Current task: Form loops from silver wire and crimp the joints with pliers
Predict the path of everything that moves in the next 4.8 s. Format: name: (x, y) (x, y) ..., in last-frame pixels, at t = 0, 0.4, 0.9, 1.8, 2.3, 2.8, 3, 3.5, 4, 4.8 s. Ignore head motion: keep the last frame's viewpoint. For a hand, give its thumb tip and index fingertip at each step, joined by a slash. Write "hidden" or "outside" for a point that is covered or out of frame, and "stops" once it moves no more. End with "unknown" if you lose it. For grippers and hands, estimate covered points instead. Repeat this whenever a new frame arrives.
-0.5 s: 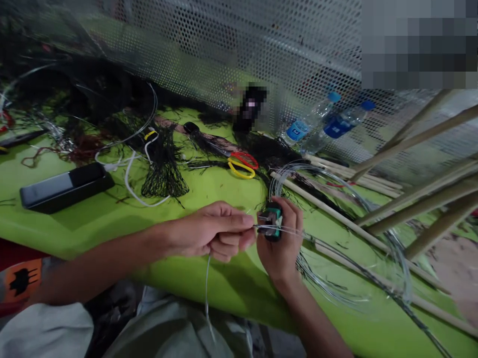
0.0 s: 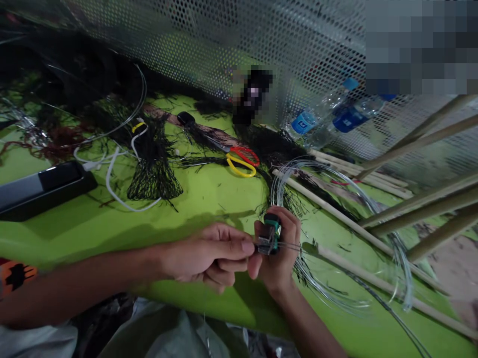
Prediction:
green-handled pliers: (271, 232) (275, 234) (277, 235) (279, 240) (269, 231) (272, 233) (263, 222) (374, 219) (313, 238) (374, 252)
silver wire loop: (282, 246) (280, 253) (277, 266) (278, 287) (276, 253) (277, 252) (266, 250) (262, 187) (276, 167) (297, 261)
left hand: (260, 241)/(249, 272) (257, 240)/(244, 273) (259, 254)/(243, 283) (265, 272)/(243, 303) (261, 249)/(241, 274) (260, 242)/(241, 267) (259, 238)/(233, 253) (204, 157)/(212, 184) (191, 147)/(210, 168) (230, 267)/(237, 238)
right hand: (257, 224)/(267, 211) (262, 218)/(274, 208) (266, 214)/(276, 208) (265, 218)/(270, 214) (258, 220)/(262, 213) (259, 220)/(262, 214) (259, 217)/(256, 205) (352, 203)/(334, 199) (312, 237)/(288, 218) (376, 260)/(342, 244)

